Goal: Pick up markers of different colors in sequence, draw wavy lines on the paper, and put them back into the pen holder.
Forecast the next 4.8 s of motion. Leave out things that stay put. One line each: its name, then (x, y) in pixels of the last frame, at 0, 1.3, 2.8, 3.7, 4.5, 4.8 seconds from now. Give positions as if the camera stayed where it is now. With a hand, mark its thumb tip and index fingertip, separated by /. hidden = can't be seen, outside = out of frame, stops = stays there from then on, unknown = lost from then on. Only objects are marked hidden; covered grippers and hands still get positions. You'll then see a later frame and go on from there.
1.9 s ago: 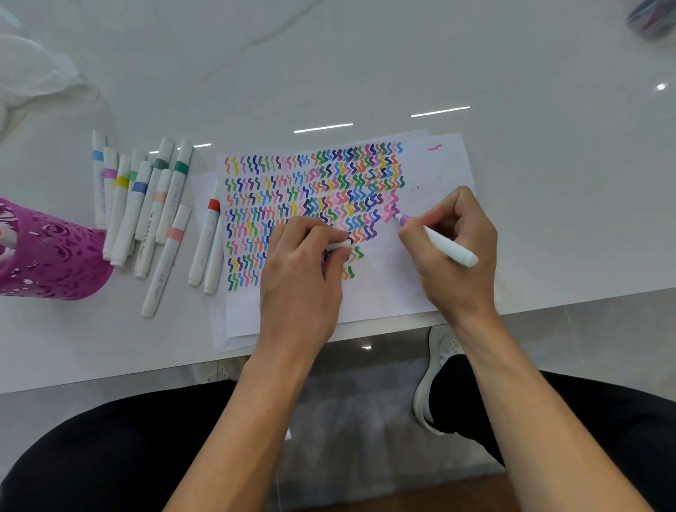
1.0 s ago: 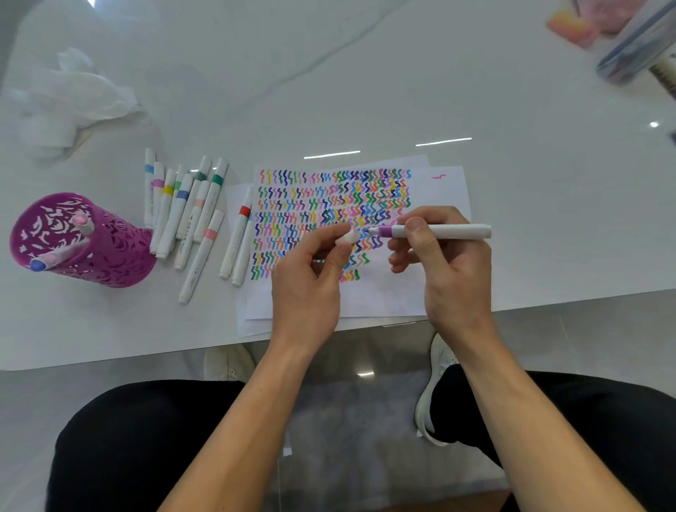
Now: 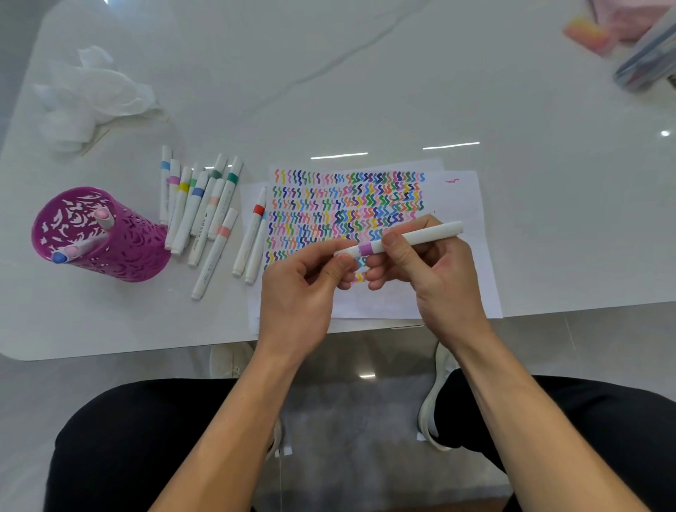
white marker with purple band: (407, 239) (100, 217) (96, 237) stops
white marker with light blue band: (256, 251) (256, 251) (256, 251) (256, 251) (244, 244) (238, 232)
white cap of purple marker: (346, 253) (36, 225) (90, 238) stops
left hand: (345, 255)/(353, 243) (27, 226)/(12, 199) (185, 235)/(176, 205) (248, 259)/(241, 244) (244, 255)/(238, 250) (239, 249)/(227, 235)
right hand: (388, 233)/(387, 242) (400, 235)/(396, 228) (406, 234)/(403, 228) (395, 235)/(392, 229) (383, 237)/(380, 231) (382, 237)/(378, 231)

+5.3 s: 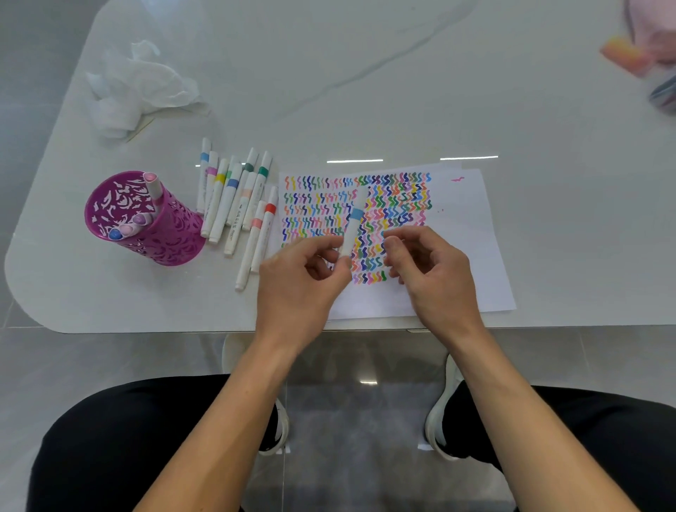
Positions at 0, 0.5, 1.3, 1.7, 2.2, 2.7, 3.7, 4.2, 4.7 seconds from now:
white marker with light blue band: (352, 230) (405, 246) (429, 264) (430, 274) (456, 250) (445, 242) (457, 247) (454, 252) (458, 255)
white cap of light blue marker: (361, 197) (379, 220) (389, 254) (378, 246) (364, 236) (367, 253) (372, 256) stops
left hand: (346, 258)/(343, 240) (378, 252)/(377, 236) (391, 254)/(398, 249) (387, 257)/(396, 251) (369, 235)/(371, 230) (381, 257)/(380, 244) (373, 258)/(370, 247) stops
right hand: (390, 239)/(386, 238) (393, 248)/(395, 245) (393, 263)/(394, 255) (391, 265)/(402, 274) (440, 247)/(446, 232) (422, 250)/(426, 219) (427, 234)/(440, 243) (423, 239)/(440, 247) (424, 242)/(446, 251)

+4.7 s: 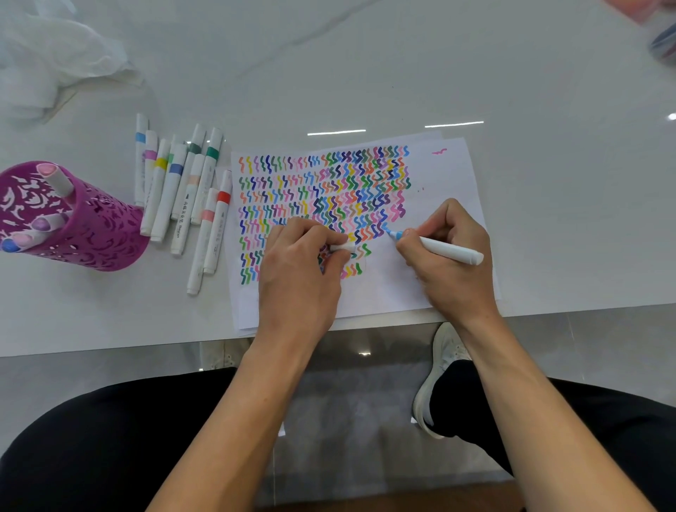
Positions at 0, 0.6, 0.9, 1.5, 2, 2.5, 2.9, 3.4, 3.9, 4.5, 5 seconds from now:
white marker with light blue band: (437, 247) (447, 244) (445, 243) (440, 222) (428, 221) (419, 227) (372, 218) (212, 202) outside (43, 203) (50, 205)
white cap of light blue marker: (342, 247) (341, 245) (343, 240) (359, 242) (355, 244) (348, 249) (313, 236) (166, 197) outside (37, 205) (45, 206)
left hand: (345, 249)/(339, 237) (344, 248)/(340, 236) (348, 243)/(345, 234) (364, 248)/(363, 235) (355, 247)/(364, 233) (351, 247)/(360, 236) (328, 238)/(325, 224) (187, 195)/(156, 155) outside (42, 205)/(9, 155) (96, 209)/(48, 161)
right hand: (401, 228)/(426, 239) (411, 222)/(424, 228) (404, 228)/(418, 223) (414, 223)/(403, 221) (396, 220)/(389, 223) (386, 228)/(374, 232) (398, 218)/(393, 217) (382, 226)/(379, 228) (369, 233)/(368, 232) stops

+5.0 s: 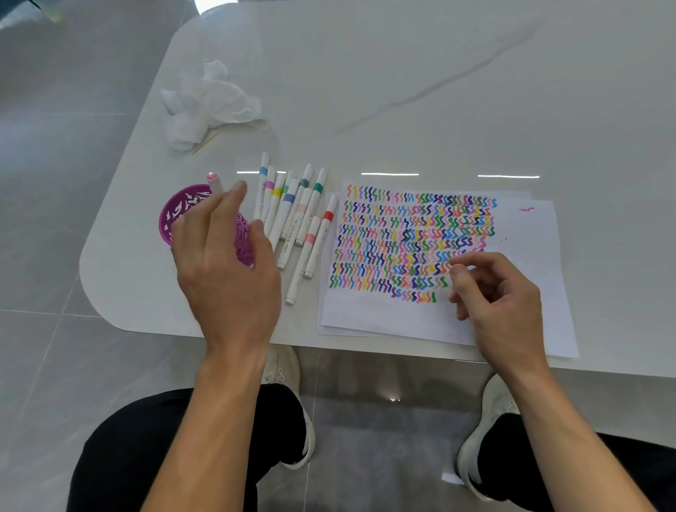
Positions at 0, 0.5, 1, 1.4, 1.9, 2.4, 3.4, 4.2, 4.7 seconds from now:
white marker with salmon pink band: (302, 263) (302, 263) (309, 250) (377, 252) (460, 284) (496, 302) (503, 304) (529, 280) (549, 283)
white cap of salmon pink marker: (314, 225) (314, 225) (316, 221) (388, 217) (453, 235) (444, 265) hidden (424, 271) (420, 282)
left hand: (252, 224)/(233, 187) (316, 268)/(306, 241) (306, 270)/(299, 240) (369, 272)/(372, 234) (458, 300)/(447, 270) (458, 269)/(462, 265) (458, 279)/(470, 276) (438, 274)/(439, 265) (429, 286)/(430, 277)
right hand: (455, 269)/(452, 268) (461, 269)/(458, 266) (461, 269)/(457, 265) (464, 271)/(458, 273) (450, 278)/(452, 264) (469, 300)/(468, 286) (469, 289)/(454, 278) (513, 270)/(501, 264) (508, 260)/(491, 265)

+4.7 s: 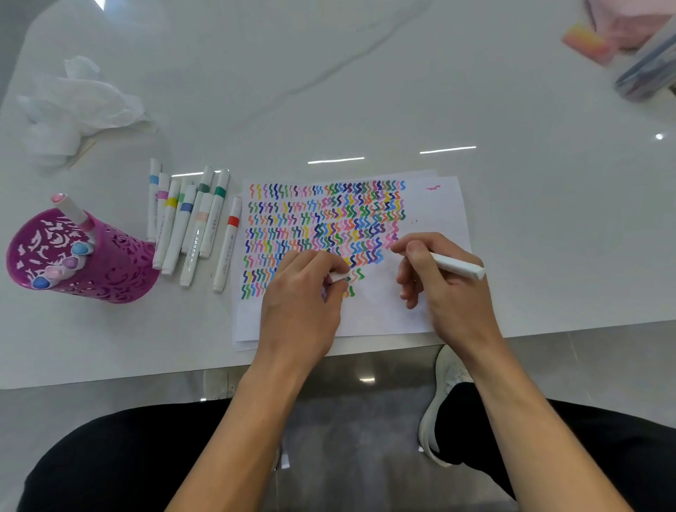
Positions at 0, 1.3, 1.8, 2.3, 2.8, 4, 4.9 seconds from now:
white marker with salmon pink band: (446, 264) (434, 275) (439, 273) (443, 241) (419, 254) (350, 231) (4, 263)
white cap of salmon pink marker: (339, 277) (335, 276) (335, 275) (330, 260) (345, 261) (288, 249) outside
left hand: (344, 281)/(343, 271) (343, 279)/(340, 269) (344, 277)/(341, 267) (335, 262)/(335, 253) (333, 267)/(347, 255) (279, 247)/(292, 244) outside
right hand: (411, 244)/(396, 251) (396, 257)/(409, 266) (399, 254)/(413, 261) (411, 234)/(403, 229) (387, 252)/(385, 249) (364, 241)/(361, 239) (376, 235)/(339, 248)

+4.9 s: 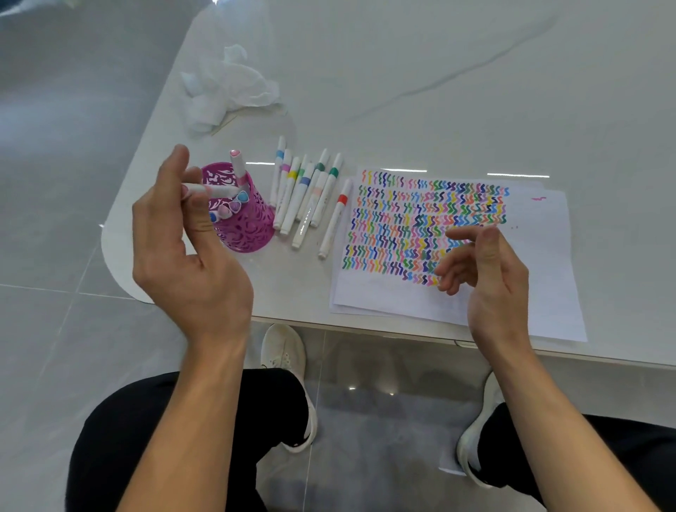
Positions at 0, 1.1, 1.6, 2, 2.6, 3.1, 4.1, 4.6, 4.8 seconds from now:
white marker with salmon pink band: (215, 191) hidden (231, 205) stops
white marker with red band: (335, 221) (335, 221) (335, 221) (340, 220) (350, 212) (431, 230) (481, 275) (484, 284) (500, 287)
white cap of salmon pink marker: (191, 191) hidden (230, 204) stops
white cap of red marker: (346, 187) (346, 187) (346, 187) (349, 191) (355, 174) (445, 198) (445, 265) (454, 272) (448, 274)
left hand: (185, 187)/(174, 155) (284, 200)/(281, 178) (336, 236)/(332, 218) (334, 238)/(327, 213) (351, 230)/(343, 206) (414, 262)/(421, 239) (455, 263)/(454, 263) (449, 266)/(458, 270) (451, 265)/(461, 266)
right hand: (496, 226)/(448, 235) (484, 232)/(454, 238) (513, 236)/(484, 239) (503, 245)/(488, 244) (484, 242)/(471, 244) (472, 243)/(462, 235) (463, 279)/(458, 260) (464, 273)/(462, 282) (467, 273)/(477, 287)

